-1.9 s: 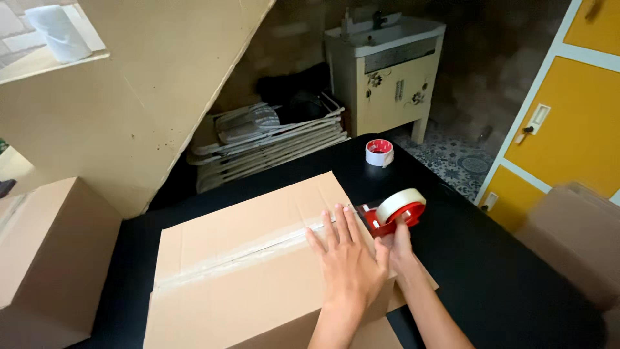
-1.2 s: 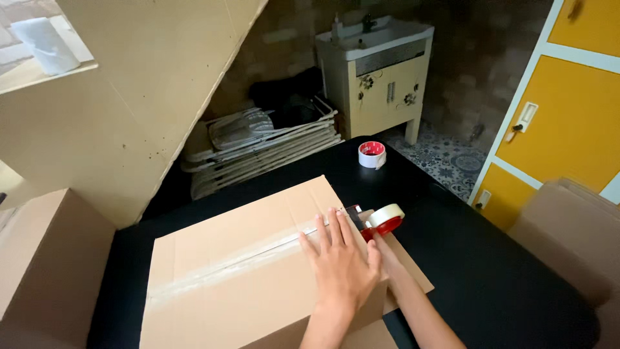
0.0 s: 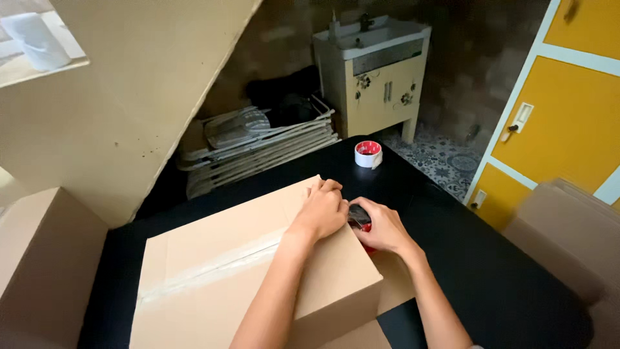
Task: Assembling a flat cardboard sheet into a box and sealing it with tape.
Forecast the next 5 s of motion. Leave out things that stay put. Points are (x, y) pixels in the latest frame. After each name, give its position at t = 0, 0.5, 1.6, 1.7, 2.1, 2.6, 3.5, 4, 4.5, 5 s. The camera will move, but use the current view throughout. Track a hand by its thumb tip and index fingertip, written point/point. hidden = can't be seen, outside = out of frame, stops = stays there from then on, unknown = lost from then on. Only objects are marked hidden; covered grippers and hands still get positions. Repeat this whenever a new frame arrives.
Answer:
red tape dispenser with clear tape: (363, 225) (363, 217) (431, 227) (425, 226) (405, 232) stops
left hand: (344, 203)/(342, 202) (355, 216)/(349, 220) (347, 211)/(350, 213) (345, 208)/(349, 213) (347, 208)/(350, 212) (341, 207)/(349, 214) (330, 247)/(294, 224) (323, 264)/(290, 237) (323, 263)/(291, 236) (321, 261)/(286, 231)
right hand: (349, 233)/(349, 207) (350, 219)/(349, 205) (394, 229)/(387, 206) (389, 223)/(382, 214) (380, 238)/(374, 229) (355, 203)/(344, 216) (347, 230)/(343, 205) (341, 177)/(324, 175) (340, 184)/(322, 182) (373, 254)/(367, 229)

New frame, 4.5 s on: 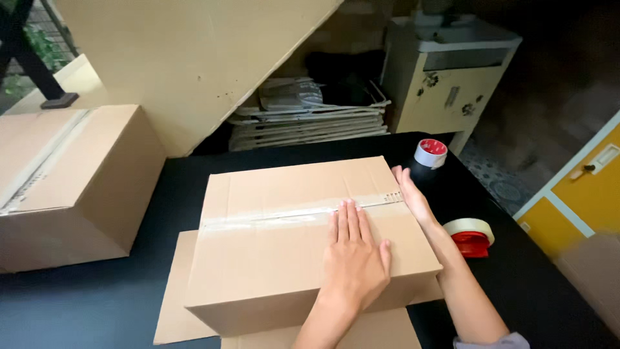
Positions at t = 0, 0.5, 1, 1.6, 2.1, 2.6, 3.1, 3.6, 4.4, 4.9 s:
brown cardboard box: (308, 238) (304, 239) (273, 232) (283, 217) (285, 200) (288, 187) (290, 183) (299, 190) (306, 196) (302, 197)
left hand: (387, 241)/(359, 208) (389, 239)/(359, 201) (351, 232)/(330, 202) (282, 152)/(268, 138) (280, 127)/(264, 131) (294, 163)/(268, 166) (285, 145)/(265, 135) (288, 187)/(268, 155) (312, 194)/(294, 208) (317, 190)/(274, 149)
right hand: (412, 172)/(388, 167) (421, 250)/(421, 225) (433, 235)/(432, 219) (298, 285)/(288, 236) (301, 241)/(292, 243) (298, 267)/(294, 247) (300, 267)/(292, 248) (297, 184)/(305, 150) (285, 287)/(275, 243) (310, 282)/(311, 237)

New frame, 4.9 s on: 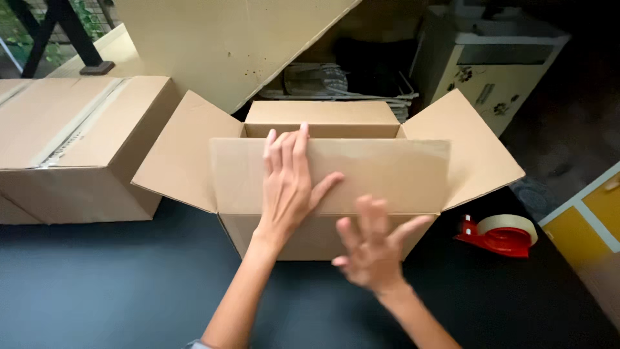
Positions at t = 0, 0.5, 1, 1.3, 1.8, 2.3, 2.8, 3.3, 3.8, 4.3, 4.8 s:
brown cardboard box: (325, 179) (323, 177) (318, 173) (315, 172) (315, 174) (319, 181) (328, 184) (329, 182) (334, 181) (332, 182) (329, 189)
left hand: (343, 173)/(304, 127) (332, 276)/(321, 259) (298, 244)/(269, 259) (205, 191)/(184, 191) (195, 185)/(188, 189) (196, 188)/(186, 198) (196, 232)/(248, 201) (236, 223)/(255, 201) (256, 183)/(232, 204) (250, 184)/(252, 178) (319, 209)/(311, 190)
right hand: (327, 263)/(332, 219) (538, 231)/(553, 164) (450, 184)/(471, 163) (422, 191)/(424, 176) (436, 198)/(423, 174) (409, 234)/(402, 190) (424, 212)/(409, 192) (421, 217)/(409, 195) (429, 187)/(433, 164) (432, 184)/(421, 165) (423, 198)/(420, 175)

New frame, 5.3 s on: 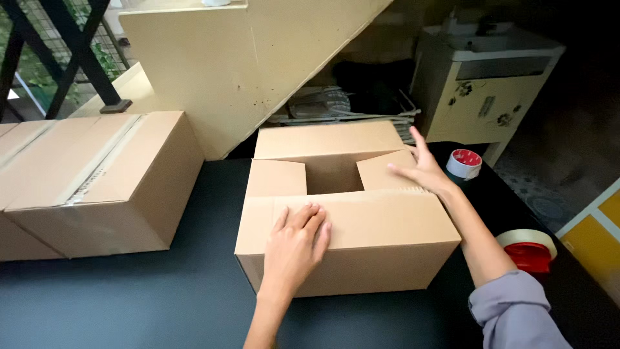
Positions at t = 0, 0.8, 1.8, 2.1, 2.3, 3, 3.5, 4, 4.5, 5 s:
brown cardboard box: (341, 211) (341, 218) (345, 220) (348, 230) (352, 240) (353, 240) (358, 245) stops
red tape dispenser with clear tape: (524, 252) (524, 252) (524, 252) (524, 252) (524, 252) (524, 252) (524, 252) (513, 249) (497, 183) (379, 199)
left hand: (326, 225)/(324, 215) (320, 209)/(305, 184) (293, 199)/(279, 176) (295, 209)/(281, 185) (297, 221)/(283, 193) unknown
right hand: (388, 170)/(410, 130) (374, 205)/(379, 180) (374, 199)/(379, 176) (379, 207)/(383, 184) (386, 218)/(389, 191) (387, 218)/(391, 191) (416, 219)/(400, 191) (538, 256)/(515, 223) (529, 180)/(517, 159) (409, 193)/(399, 156)

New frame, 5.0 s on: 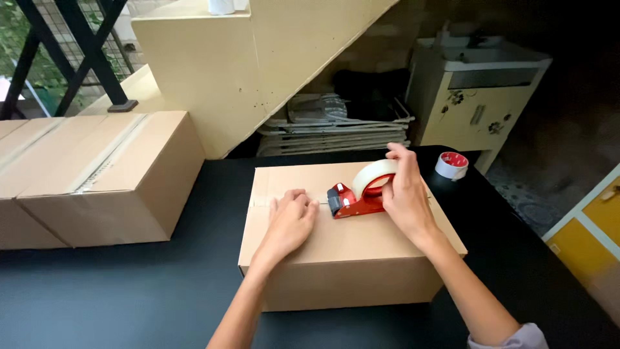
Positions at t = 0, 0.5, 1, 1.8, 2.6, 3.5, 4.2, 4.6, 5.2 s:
red tape dispenser with clear tape: (366, 191) (365, 187) (294, 181) (285, 188) (281, 190) (280, 190) (299, 187) (364, 182) (461, 181)
left hand: (315, 203)/(315, 205) (326, 198)/(320, 207) (247, 186)/(256, 197) (245, 204)/(245, 212) (249, 211)/(251, 222) (250, 189)/(267, 192) (297, 233)/(241, 178) (297, 233)/(241, 177) (294, 224)/(245, 178)
right hand: (394, 186)/(385, 152) (392, 178)/(392, 158) (295, 171)/(300, 156) (294, 191)/(283, 152) (294, 193)/(280, 153) (297, 195)/(280, 154) (313, 189)/(294, 149) (377, 184)/(355, 145) (478, 182)/(458, 144)

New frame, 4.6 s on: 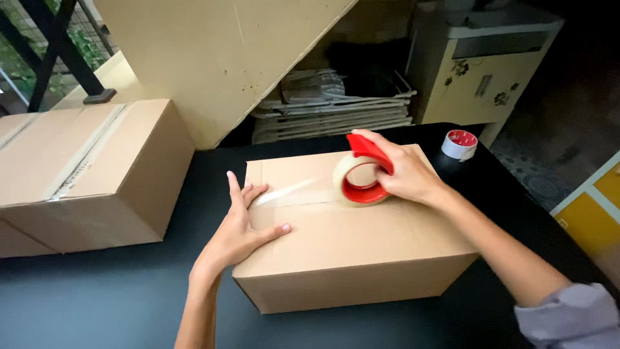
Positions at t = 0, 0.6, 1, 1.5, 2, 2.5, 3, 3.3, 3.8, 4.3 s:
red tape dispenser with clear tape: (364, 173) (472, 165) (480, 183) (468, 195) (469, 191) (470, 189) (466, 188) (461, 187) (422, 198) (443, 189)
left hand: (292, 233)/(228, 173) (289, 223)/(232, 172) (287, 224)/(236, 172) (288, 229)/(242, 174) (293, 216)/(262, 192) (390, 212)/(360, 188) (466, 210)/(434, 178) (489, 217)/(456, 184) (401, 215)/(383, 184) (399, 217)/(381, 184)
right hand: (380, 173)/(353, 130) (490, 164)/(468, 123) (496, 186)/(474, 148) (461, 189)/(466, 168) (456, 193)/(455, 173) (455, 194)/(447, 183) (451, 185)/(438, 184) (447, 178)/(433, 185) (422, 190)/(428, 179) (442, 187)/(446, 181)

